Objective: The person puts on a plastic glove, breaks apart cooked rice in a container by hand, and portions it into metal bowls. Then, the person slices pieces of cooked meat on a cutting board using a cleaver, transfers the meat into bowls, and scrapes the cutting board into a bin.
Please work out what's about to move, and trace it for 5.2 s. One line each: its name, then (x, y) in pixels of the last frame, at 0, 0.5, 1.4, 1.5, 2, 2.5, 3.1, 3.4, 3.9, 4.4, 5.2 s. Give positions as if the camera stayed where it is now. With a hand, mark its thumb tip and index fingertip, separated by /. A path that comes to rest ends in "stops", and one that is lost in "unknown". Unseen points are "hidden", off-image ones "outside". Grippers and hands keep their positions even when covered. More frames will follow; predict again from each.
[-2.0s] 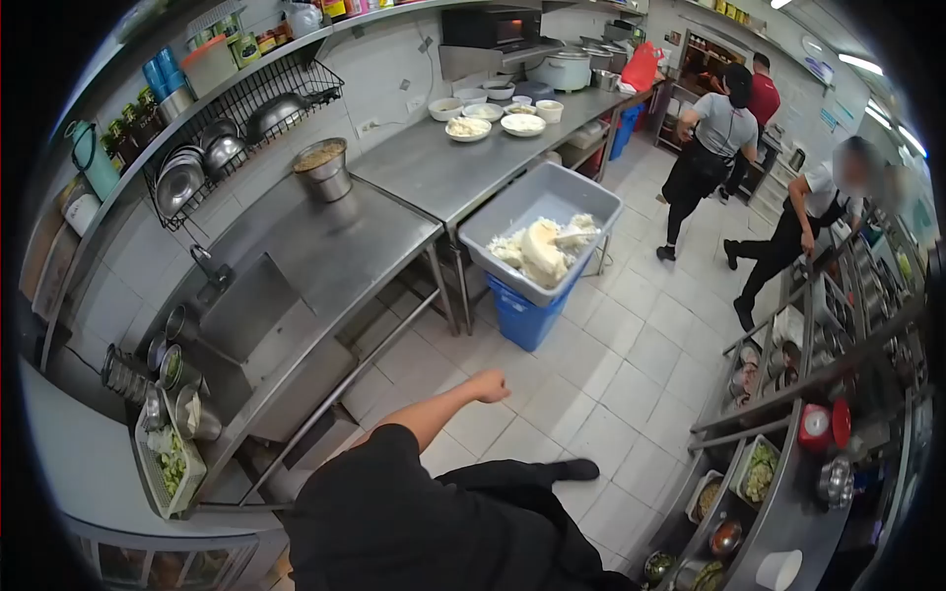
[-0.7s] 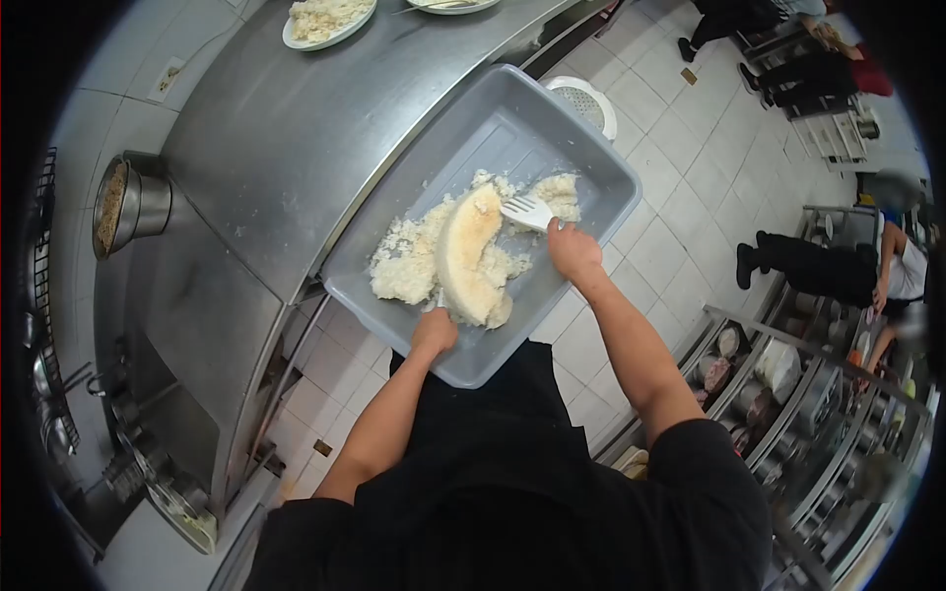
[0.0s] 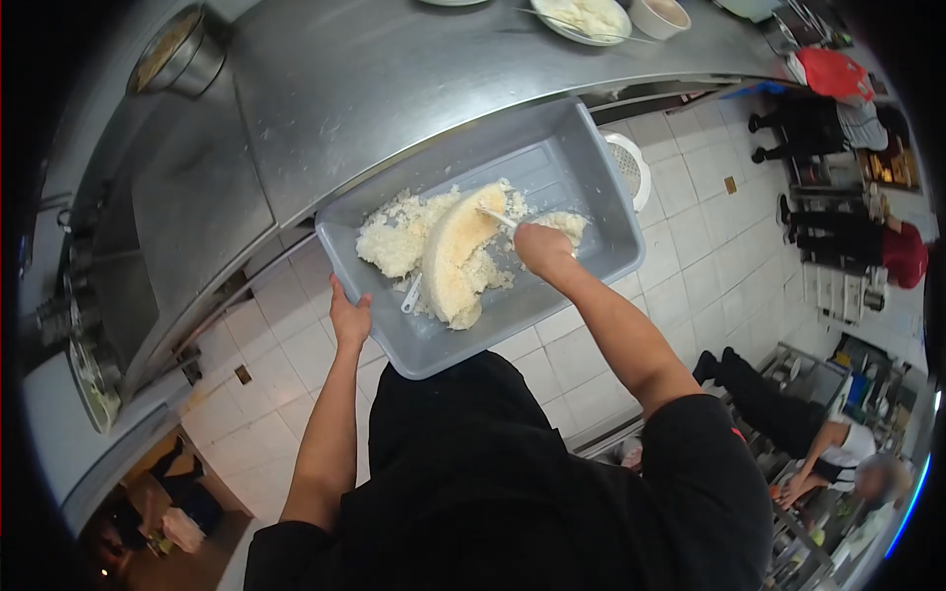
white slotted spatula: (501, 219) (477, 194) (570, 256) (566, 259) stops
left hand: (365, 297)/(332, 277) (365, 293)/(329, 277) (486, 357)/(468, 354) (503, 359)/(485, 356) (640, 343)/(621, 336) (722, 182)/(707, 177) unknown
right hand: (527, 244)/(528, 240) (507, 209)/(510, 204) (568, 264)/(560, 254) (562, 266)/(555, 256) (724, 138)/(720, 138) unknown

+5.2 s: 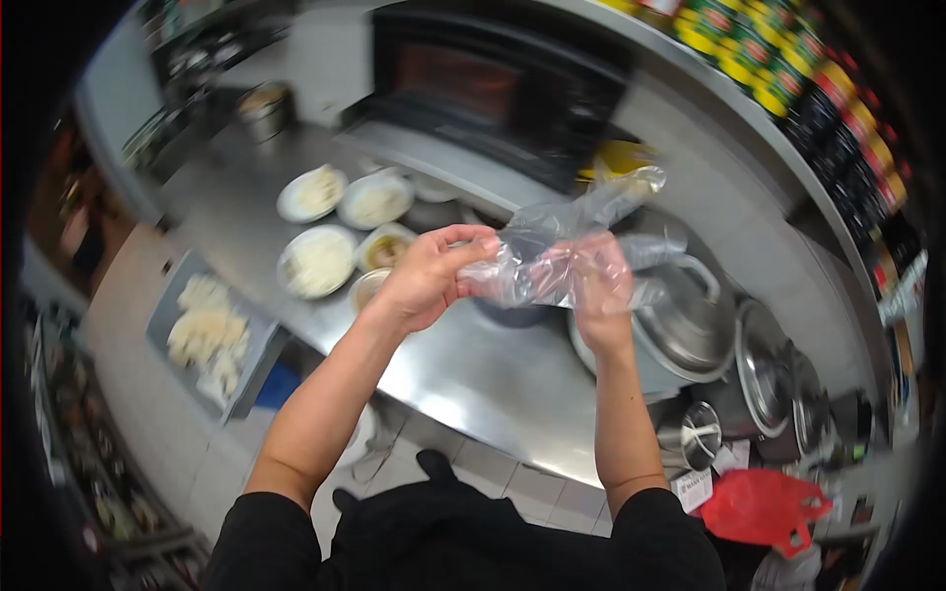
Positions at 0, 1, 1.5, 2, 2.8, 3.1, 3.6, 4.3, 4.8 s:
clear plastic glove: (562, 254) (99, 458) (73, 372) (71, 288) (90, 248) (105, 246) (109, 210) (75, 189) hidden
left hand: (491, 241)/(493, 234) (98, 468)/(95, 469) (72, 368)/(71, 371) (72, 291)/(72, 291) (92, 251)/(93, 251) (98, 249)/(98, 250) (105, 231)/(105, 230) (71, 213)/(72, 211) unknown
right hand: (579, 251)/(571, 254) (145, 451)/(143, 446) (71, 357)/(74, 358) (70, 285)/(71, 282) (84, 260)/(82, 254) (103, 260)/(104, 259) (108, 216)/(112, 203) (78, 188)/(83, 178) unknown

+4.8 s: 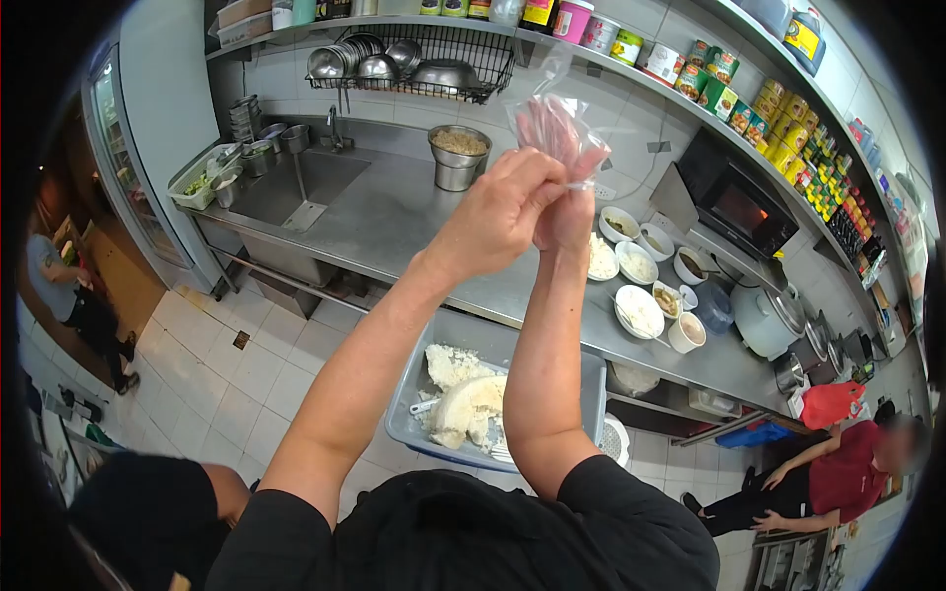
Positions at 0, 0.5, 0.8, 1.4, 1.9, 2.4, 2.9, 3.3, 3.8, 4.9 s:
clear plastic glove: (557, 130) (587, 97) (570, 86) (554, 82) (533, 71) (475, 84) (370, 94) (262, 137) (178, 186) (162, 182)
left hand: (548, 186)/(554, 182) (561, 163)/(568, 142) (536, 152)/(558, 141) (518, 150)/(528, 142) (516, 130)/(526, 123) (492, 142)/(493, 148) (371, 147)/(372, 149) (275, 176)/(277, 177) (182, 243)/(183, 238) (185, 255)/(186, 252)
right hand: (591, 144)/(555, 110) (677, 134)/(597, 59) (629, 92)/(587, 63) (637, 94)/(589, 40) (611, 71)/(543, 31) (532, 57)/(474, 58) (424, 57)/(360, 67) (299, 79)/(262, 109) (201, 135)/(178, 147) (196, 120)/(159, 109)

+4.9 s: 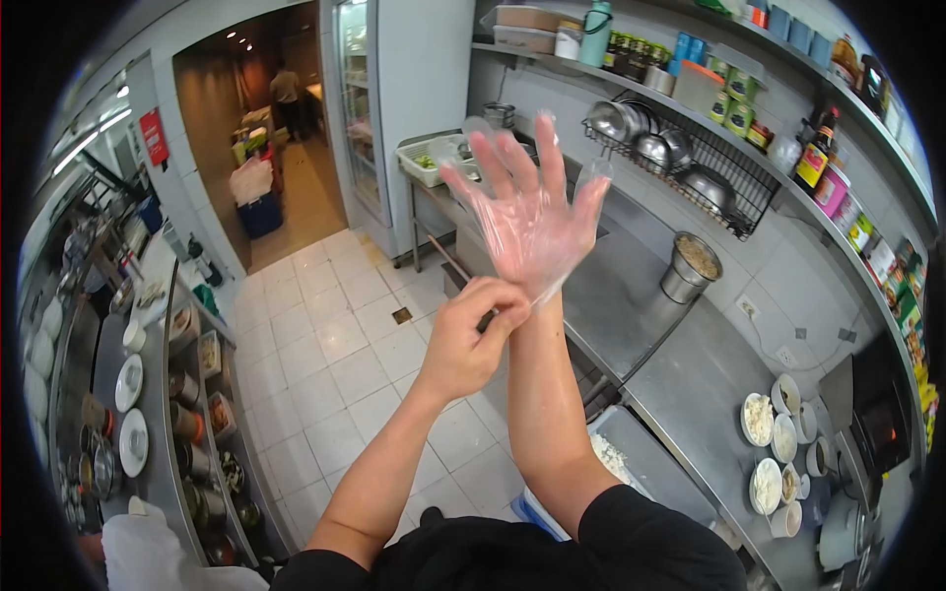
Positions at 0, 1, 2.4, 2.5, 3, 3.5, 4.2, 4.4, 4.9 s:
gray plastic tub: (628, 465) (628, 465) (640, 510) (637, 508) (639, 498) (646, 496) (640, 490) stops
cooked white rice: (609, 458) (609, 458) (615, 496) (605, 497) (604, 496) (614, 497) (610, 492) (608, 493) (601, 495)
left hand: (521, 313)/(520, 307) (607, 439)/(612, 444) (580, 456)/(574, 442) (576, 458)/(566, 447) (569, 465)/(556, 463) (576, 465)/(563, 462) (570, 465)/(556, 462) stops
right hand: (610, 182)/(547, 118) (658, 481)/(631, 451) (629, 475)/(626, 481) (621, 478)/(617, 484) (628, 487)/(627, 493) (639, 490)/(637, 493) (600, 486)/(598, 491) (603, 486)/(601, 492) (608, 479)/(608, 482)

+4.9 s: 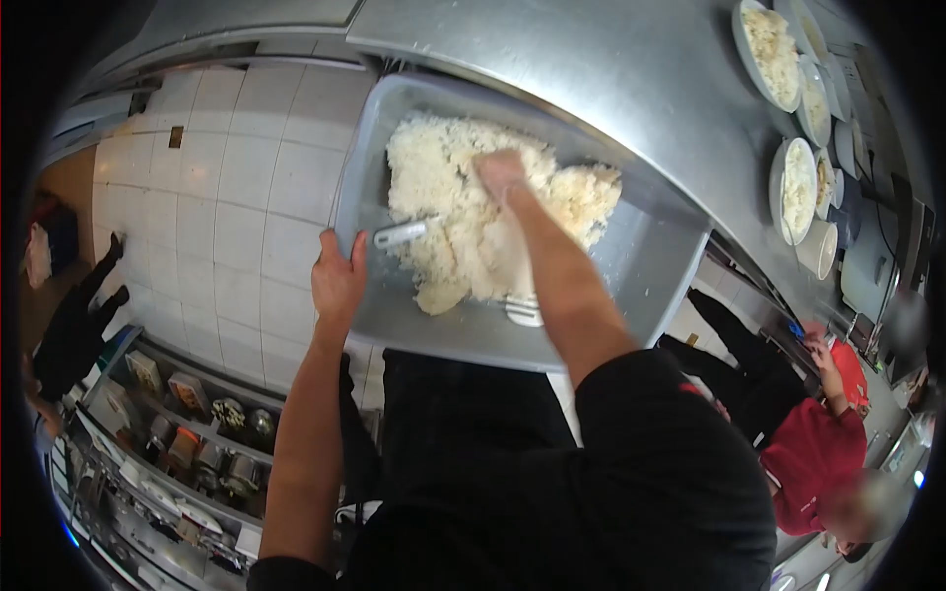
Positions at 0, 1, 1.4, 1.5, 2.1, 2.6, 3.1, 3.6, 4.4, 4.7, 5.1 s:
gray plastic tub: (517, 229) (525, 223) (526, 230) (529, 234) (536, 240) (545, 245) (543, 239) (542, 238) (524, 237) (531, 246) (534, 240)
cooked white rice: (480, 210) (499, 199) (487, 207) (491, 209) (491, 203) (497, 205) (504, 207) (492, 211) (485, 210) stops
right hand: (484, 170)/(487, 174) (551, 240)/(552, 243) (538, 246)/(538, 247) (550, 245)/(551, 244) (594, 269)/(591, 271) (597, 248)/(599, 249) (605, 219)/(606, 222) (531, 191)/(547, 180) (558, 207)/(592, 199) (531, 259)/(549, 236) (513, 211)/(535, 198)

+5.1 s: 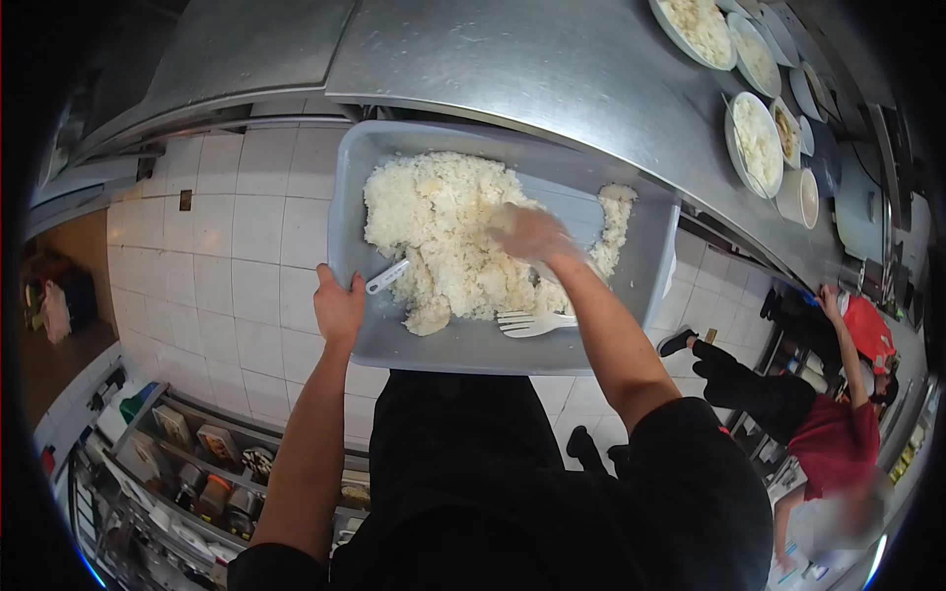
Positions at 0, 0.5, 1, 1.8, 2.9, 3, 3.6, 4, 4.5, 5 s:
white rice paddle: (389, 276) (389, 276) (389, 276) (389, 276) (389, 276) (389, 276) (389, 276) (447, 242) (428, 228) (391, 201)
gray plastic tub: (500, 248) (483, 241) (484, 237) (478, 230) (463, 235) (470, 234) (496, 232) (517, 252) stops
cooked white rice: (461, 236) (470, 255) (484, 240) (488, 239) (516, 224) (526, 223) (534, 224) (553, 227) (548, 236) (532, 231)
left hand: (356, 274)/(333, 274) (355, 273)/(332, 273) (355, 270)/(334, 269) (359, 269)/(340, 260) (358, 278)/(338, 265) (358, 280)/(339, 268) (366, 278)/(340, 263) (429, 259)/(423, 251) (407, 301)/(397, 290) (364, 256)/(351, 213)
right hand: (479, 227)/(503, 213) (408, 205)/(394, 175) (464, 247)/(465, 225) (472, 213)/(475, 196) (475, 325)/(462, 311) (465, 314)/(454, 300) (396, 285)/(393, 269) (472, 224)/(464, 207) (510, 231)/(509, 230) (511, 297)/(503, 253)

